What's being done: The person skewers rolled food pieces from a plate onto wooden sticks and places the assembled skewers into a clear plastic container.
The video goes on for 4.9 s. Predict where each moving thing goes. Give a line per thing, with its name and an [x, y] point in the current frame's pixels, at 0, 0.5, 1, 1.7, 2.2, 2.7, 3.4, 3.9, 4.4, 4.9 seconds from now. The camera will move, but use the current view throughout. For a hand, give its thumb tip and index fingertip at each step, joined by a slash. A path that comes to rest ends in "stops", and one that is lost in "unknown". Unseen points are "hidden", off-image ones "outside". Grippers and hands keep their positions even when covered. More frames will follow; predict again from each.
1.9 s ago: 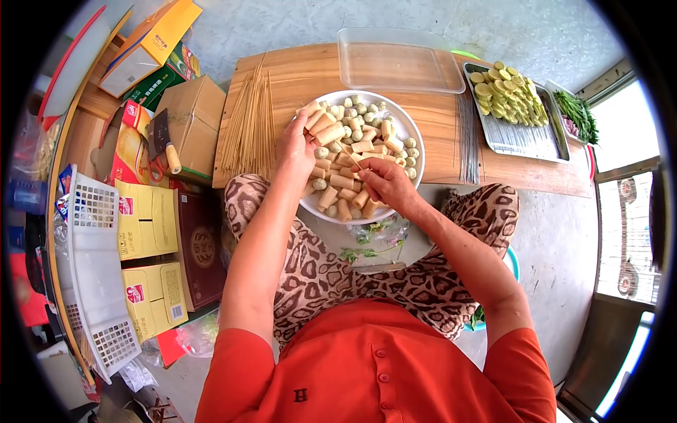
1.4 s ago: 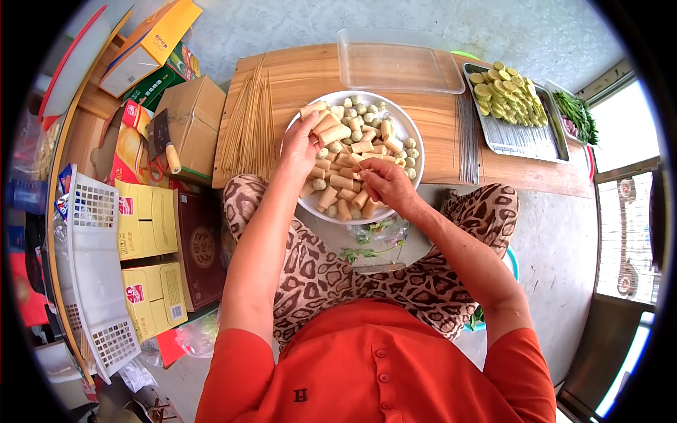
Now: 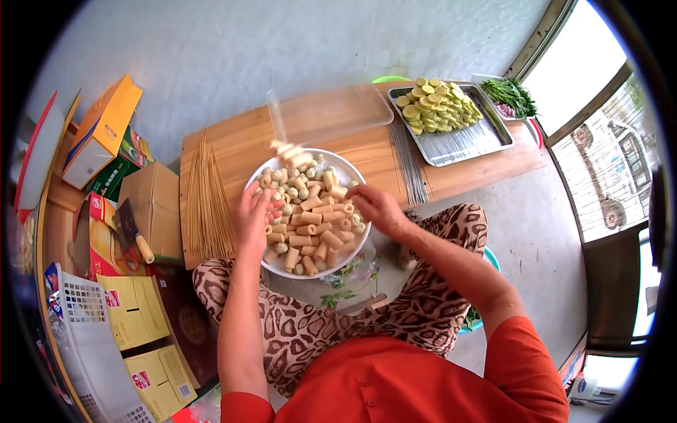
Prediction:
skewer loaded with rolls: [296, 158] [364, 96] [360, 99] stops
wooden skewer: hidden hidden hidden hidden hidden [233, 209] [359, 224] [358, 231] [350, 233] [349, 233]
tan food roll: hidden hidden hidden hidden hidden hidden [310, 217] [288, 189] [274, 185] [277, 185]
left hand: [264, 189]/[259, 184] [290, 200]/[287, 186] [290, 199]/[288, 186] [241, 229]/[240, 228] [232, 246]/[230, 251] [250, 231]/[252, 233] [305, 218]/[305, 209] [284, 188]/[287, 185] [265, 184]/[270, 181] [269, 184]/[276, 183]
right hand: [354, 199]/[352, 198] [384, 118]/[384, 121] [388, 129]/[394, 130] [359, 216]/[354, 221] [351, 227]/[349, 230] [342, 226]/[338, 227] [353, 182]/[345, 188] [343, 210]/[334, 219] [340, 227]/[332, 238] [338, 227]/[330, 238]

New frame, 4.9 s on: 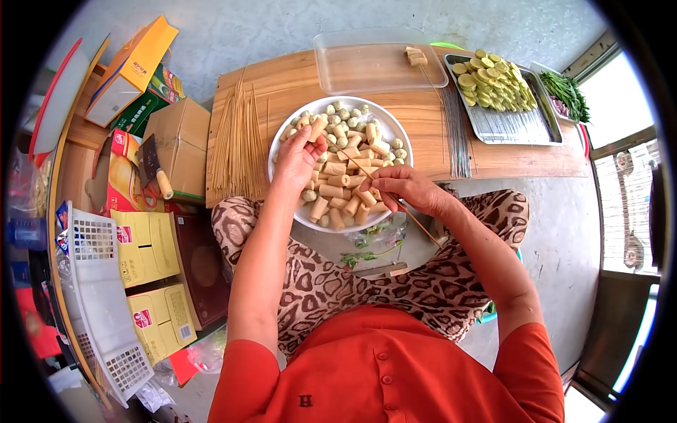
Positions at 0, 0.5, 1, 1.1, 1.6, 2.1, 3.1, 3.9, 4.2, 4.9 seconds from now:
tan food roll: [316, 128] [318, 129] [328, 133] [330, 134] [355, 137] [360, 136] [347, 159] stops
tan food roll: hidden hidden hidden hidden hidden [343, 156] [312, 131] [318, 132] stops
left hand: [307, 125]/[315, 126] [310, 127]/[316, 125] [319, 131]/[325, 130] [324, 132]/[328, 131] [338, 151]/[337, 148] [334, 168]/[334, 164] [306, 129]/[308, 127] [313, 132]/[314, 129] stops
right hand: [377, 183]/[366, 193] [376, 182]/[365, 193] [372, 178]/[362, 189] [371, 177]/[361, 186] [374, 162]/[364, 171] [378, 161]/[367, 169] [372, 179]/[363, 189] [371, 179]/[362, 188] [369, 178]/[362, 188] [364, 178]/[357, 187]

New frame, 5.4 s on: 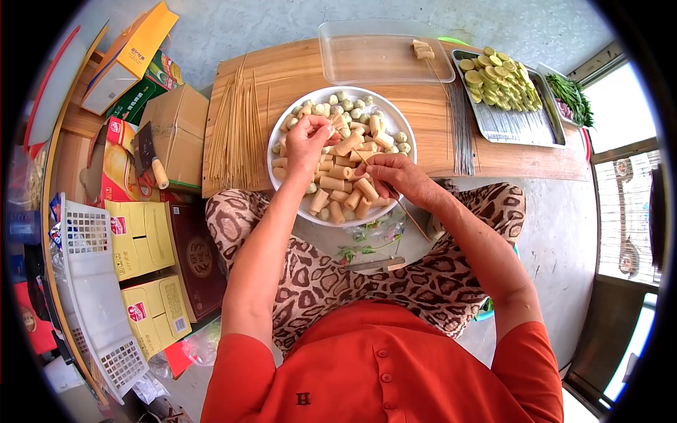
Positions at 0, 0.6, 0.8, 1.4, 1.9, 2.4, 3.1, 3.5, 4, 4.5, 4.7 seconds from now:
wooden skewer: [383, 180] [388, 179] [400, 173] [401, 174] [390, 182] [390, 182] [390, 180] [388, 179] [388, 173] [401, 169] [403, 170]
tan food roll: [348, 145] [358, 141] [371, 125] [372, 132] [355, 147] [356, 148] [358, 146] [357, 144] [358, 134] [378, 125] [379, 126]
tan food roll: [335, 124] [352, 129] [366, 115] [366, 120] [348, 137] [348, 137] [350, 135] [349, 133] [350, 125] [371, 114] [372, 115]
tan food roll: hidden hidden hidden [340, 124] [321, 116] [320, 116] [332, 117] [335, 119] [341, 115] [365, 104] [366, 105]
left hand: [329, 125]/[329, 123] [345, 131]/[345, 132] [336, 128]/[337, 127] [340, 123]/[337, 122] [313, 118]/[314, 117] [312, 118]/[314, 117] [323, 121]/[324, 117] [327, 121]/[328, 118] [327, 121]/[330, 120] [324, 149]/[331, 143] [327, 151]/[334, 146]
right hand: [370, 168]/[360, 177] [374, 165]/[364, 173] [387, 151]/[376, 159] [390, 156]/[379, 164] [379, 169]/[368, 178] [379, 170]/[368, 179] [379, 168]/[369, 178] [375, 166]/[366, 175] [374, 157]/[365, 164] [390, 149]/[380, 156] [392, 150]/[382, 158]

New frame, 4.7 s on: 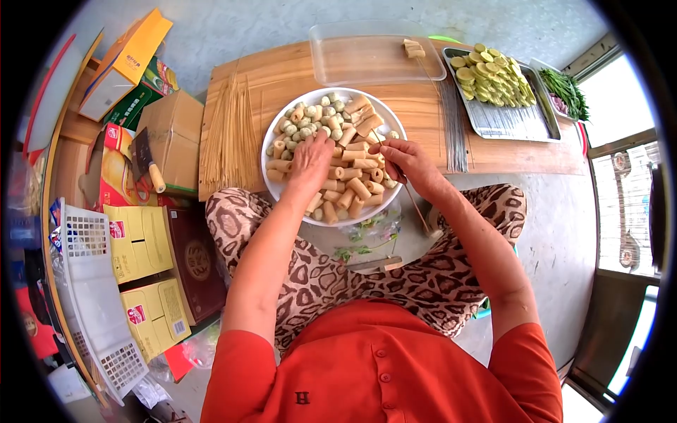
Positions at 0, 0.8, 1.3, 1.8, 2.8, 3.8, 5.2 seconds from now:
wooden skewer: [395, 167] [383, 178] [382, 179] [381, 179] [378, 174] [356, 159] [432, 91]
tan food roll: [369, 125] [350, 145] [348, 147] [348, 147] [351, 145] [320, 132] [415, 59]
tan food roll: [363, 114] [341, 135] [339, 137] [340, 138] [341, 136] [309, 123] [411, 51]
tan food roll: [357, 105] [332, 127] [328, 129] [329, 130] [332, 128] [300, 118] [410, 46]
tan food roll: [330, 151] [312, 116] [314, 117] [315, 118] [320, 123] [291, 112] [407, 41]
left hand: [320, 151]/[327, 147] [304, 118]/[306, 119] [306, 119]/[307, 120] [308, 119]/[309, 119] [320, 125]/[324, 121] [309, 123]/[303, 112] [317, 117]/[329, 116]
right hand: [383, 148]/[373, 156] [372, 166]/[363, 175] [371, 166]/[363, 176] [372, 168]/[362, 177] [370, 166]/[364, 176] [371, 174]/[369, 169] [425, 87]/[423, 91]

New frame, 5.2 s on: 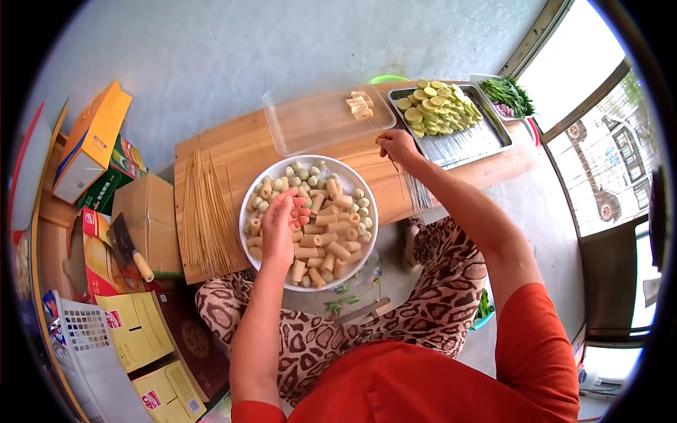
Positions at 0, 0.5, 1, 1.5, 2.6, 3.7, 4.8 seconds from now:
wooden skewer: [385, 143] [372, 126] [367, 132] stops
wooden skewer: hidden hidden hidden hidden hidden [398, 185] [359, 248]
left hand: [287, 197]/[296, 192] [293, 196]/[302, 193] [292, 202]/[299, 198] [246, 220]/[247, 215] [229, 256]/[230, 261] [306, 222]/[306, 220] [268, 203]/[275, 201]
right hand: [378, 141]/[376, 145] [369, 121]/[369, 126] [371, 149]/[371, 148] [379, 219]/[375, 221] [374, 237]/[378, 235] [386, 195]/[374, 197] [355, 252]/[343, 246]

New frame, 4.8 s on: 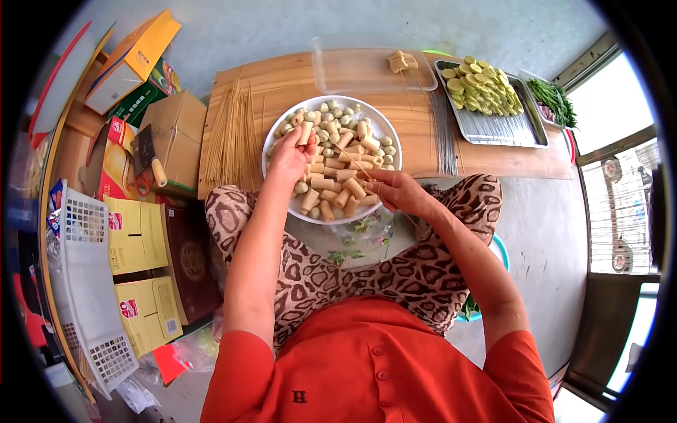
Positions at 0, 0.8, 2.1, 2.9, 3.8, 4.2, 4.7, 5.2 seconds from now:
wooden skewer: [376, 183] [371, 180] [379, 186] [374, 161] [382, 188] stops
tan food roll: [305, 133] [312, 133] [326, 145] [353, 157] [341, 160] stops
tan food roll: hidden hidden hidden [326, 171] [306, 135] [308, 133] [311, 134] [321, 138]
left hand: [297, 126]/[304, 126] [306, 129]/[312, 127] [318, 137]/[323, 136] [324, 168]/[326, 163] [300, 131]/[303, 131] [301, 130]/[304, 132] [303, 129]/[307, 129] [316, 136]/[320, 134]
right hand: [370, 184]/[361, 179] [370, 187]/[360, 183] [371, 189]/[361, 183] [381, 170]/[376, 170] [369, 183]/[358, 185] stops

